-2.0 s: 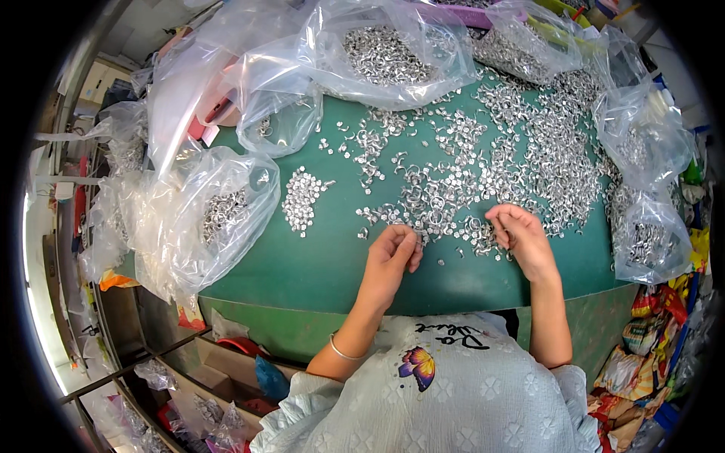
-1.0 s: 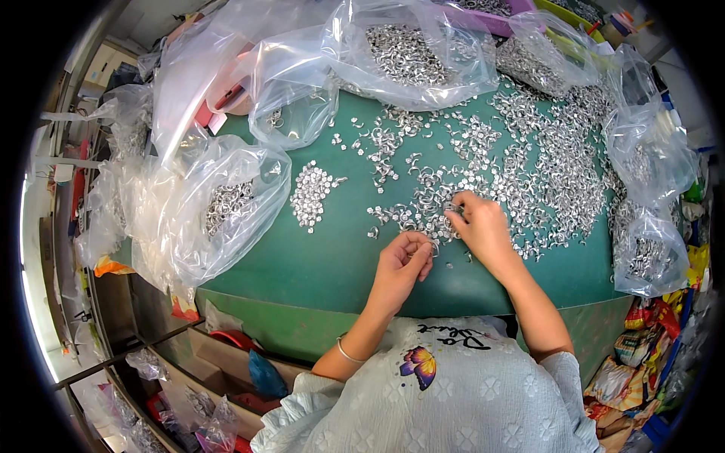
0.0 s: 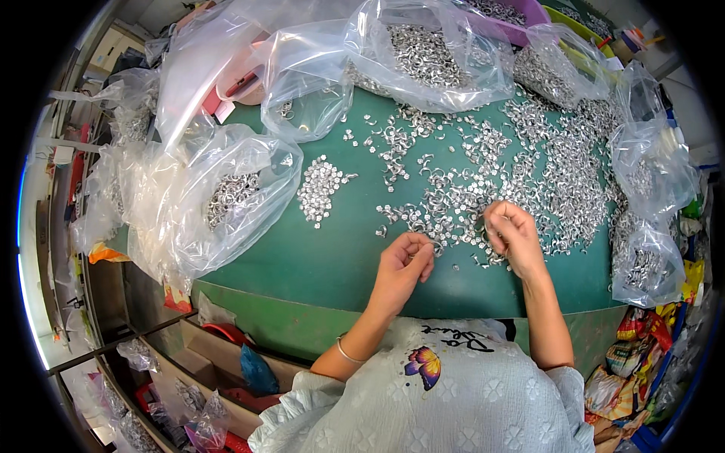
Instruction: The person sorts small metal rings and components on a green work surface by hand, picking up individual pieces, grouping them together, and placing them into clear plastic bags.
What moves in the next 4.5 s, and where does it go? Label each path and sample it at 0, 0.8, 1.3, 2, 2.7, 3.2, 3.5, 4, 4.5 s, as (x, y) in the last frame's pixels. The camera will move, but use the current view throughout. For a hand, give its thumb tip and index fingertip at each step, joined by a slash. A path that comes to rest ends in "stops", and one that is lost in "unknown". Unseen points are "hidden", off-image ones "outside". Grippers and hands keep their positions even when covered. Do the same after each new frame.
handful of silver metal rings: hidden hidden hidden hidden hidden hidden (464, 249) (456, 271) hidden
left hand: (430, 246)/(432, 246) (421, 233)/(414, 223) (422, 238)/(416, 226) (435, 208)/(435, 197) (419, 236)/(412, 224) (410, 221)/(406, 219) (407, 228)/(414, 232) (457, 269)/(459, 259) (396, 253)/(383, 238)
right hand: (490, 213)/(491, 226) (439, 212)/(438, 207) (455, 200)/(454, 200) (447, 209)/(450, 206) (469, 181)/(468, 183) (491, 188)/(475, 180) (486, 197)/(473, 193) (454, 247)/(443, 243) (489, 230)/(478, 241)

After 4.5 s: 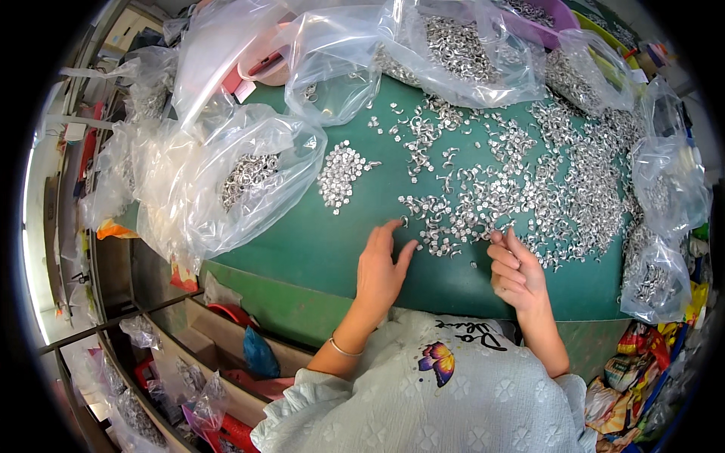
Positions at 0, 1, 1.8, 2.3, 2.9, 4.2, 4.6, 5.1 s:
handful of silver metal rings: hidden hidden hidden (514, 177) (507, 182) hidden (529, 173) (532, 178)
handful of small silver metal pieces: hidden hidden hidden hidden (584, 210) hidden (566, 181) hidden
left hand: (414, 245)/(403, 229) (501, 245)/(499, 240) (539, 200)/(541, 192) (536, 185)/(536, 180) (528, 184)/(528, 189) (530, 130)/(531, 137) (537, 156)/(542, 159) (540, 159)/(546, 167)
right hand: (509, 230)/(498, 240) (549, 231)/(551, 224) (591, 210)/(586, 212) (565, 196)/(568, 191) (583, 196)/(581, 198) (564, 144)/(560, 148) (551, 170)/(550, 162) (565, 162)/(562, 165)

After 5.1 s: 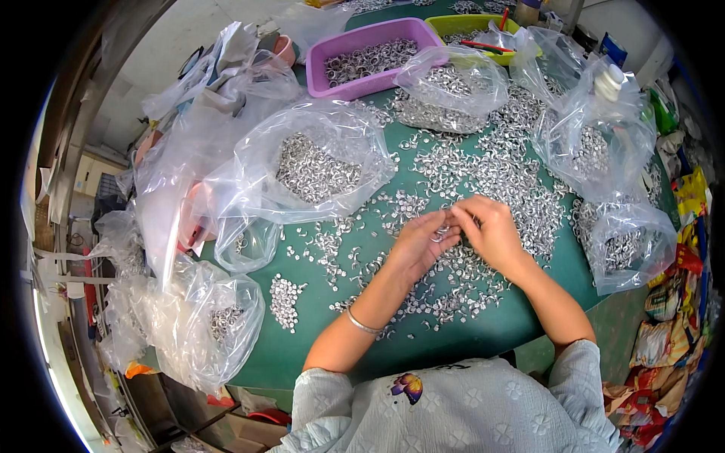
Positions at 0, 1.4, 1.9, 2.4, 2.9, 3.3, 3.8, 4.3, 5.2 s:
handful of silver metal rings: (439, 232) (426, 194) (380, 302) (370, 317) (213, 326) hidden hidden hidden hidden
handful of small silver metal pieces: hidden (487, 201) (443, 268) (407, 292) (455, 285) (466, 288) (563, 100) hidden hidden
left hand: (439, 210)/(451, 212) (445, 188)/(445, 192) (379, 281)/(392, 271) (352, 300)/(361, 292) (201, 320)/(201, 308) (205, 325)/(204, 317) (324, 343)/(323, 334) (386, 336)/(356, 309) (376, 311)/(368, 287)
right hand: (457, 206)/(458, 208) (466, 197)/(460, 196) (436, 247)/(429, 257) (393, 302)/(392, 298) (454, 253)/(433, 265) (475, 257)/(453, 265) (566, 85)/(557, 81) (460, 266)/(451, 233) (421, 297)/(414, 287)

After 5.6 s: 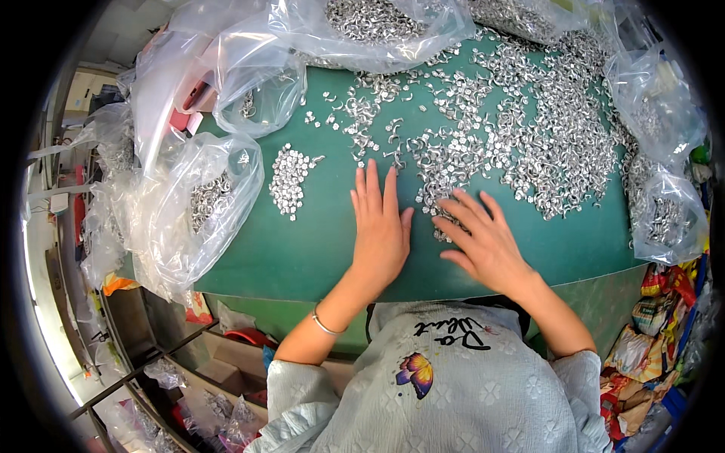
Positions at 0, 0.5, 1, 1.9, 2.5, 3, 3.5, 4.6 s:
small cluster of curved silver pieces: hidden hidden hidden (418, 196) (418, 196) (411, 199) (413, 201) (297, 249)
left hand: (405, 215)/(402, 173) (413, 178)/(420, 144) (394, 196)/(405, 161) (367, 171)/(378, 141) (405, 196)/(410, 168) (408, 226)/(404, 186) (413, 203)/(415, 183) (306, 249)/(301, 239)
right hand: (454, 240)/(450, 218) (490, 202)/(488, 177) (488, 187)/(485, 174) (464, 189)/(452, 170) (451, 202)/(447, 187) (453, 188)/(453, 184) (426, 204)/(428, 199) (346, 192)/(340, 189)

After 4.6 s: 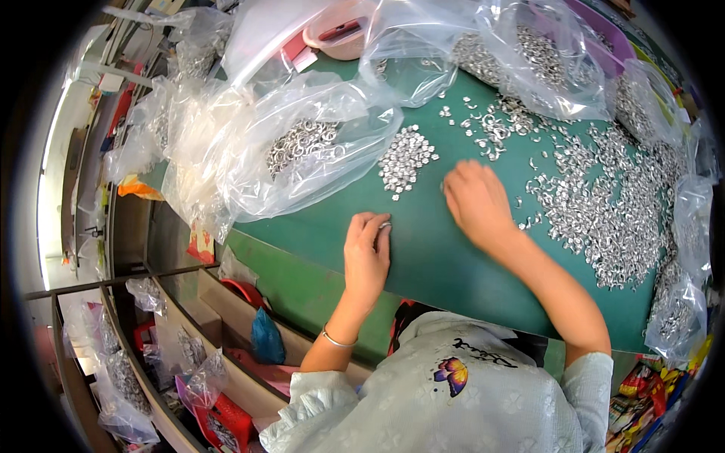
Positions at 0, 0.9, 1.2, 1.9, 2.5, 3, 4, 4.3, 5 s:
small cluster of curved silver pieces: (383, 225) (346, 213) stops
left hand: (389, 230)/(389, 218) (434, 239)/(440, 213) (502, 235)/(512, 221) (501, 281)/(518, 266) (514, 253)/(533, 238) (506, 278)/(522, 264) (504, 302)/(517, 284) (473, 276)/(484, 264) (518, 235)/(533, 220)
right hand: (453, 193)/(449, 189) (542, 234)/(545, 213) (553, 245)/(559, 219) (551, 282)/(554, 260) (570, 278)/(580, 265) (534, 299)/(543, 285) (526, 287)/(532, 274) (557, 289)/(562, 282) (562, 284)/(569, 279)

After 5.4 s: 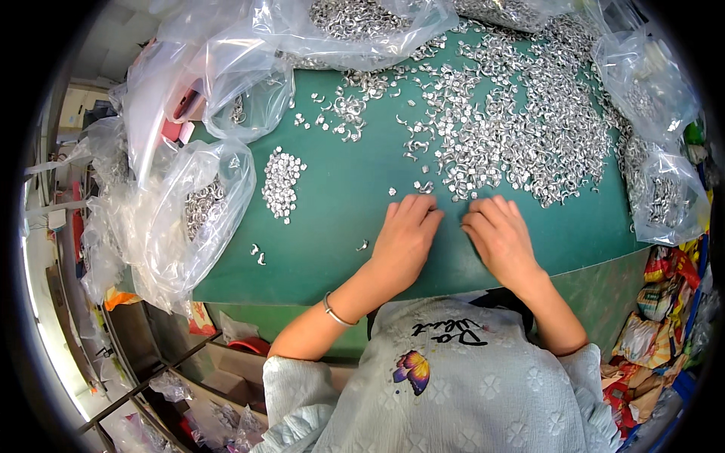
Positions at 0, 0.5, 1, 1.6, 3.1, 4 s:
left hand: (429, 229)/(440, 214) (379, 249)/(380, 231) (424, 202)/(428, 185) (419, 221)/(427, 205) (399, 227)/(405, 207) (410, 273)/(398, 240)
right hand: (472, 232)/(473, 220) (472, 208)/(473, 196) (516, 233)/(520, 224) (538, 225)/(536, 214) (449, 230)/(446, 216) (414, 258)/(406, 243)

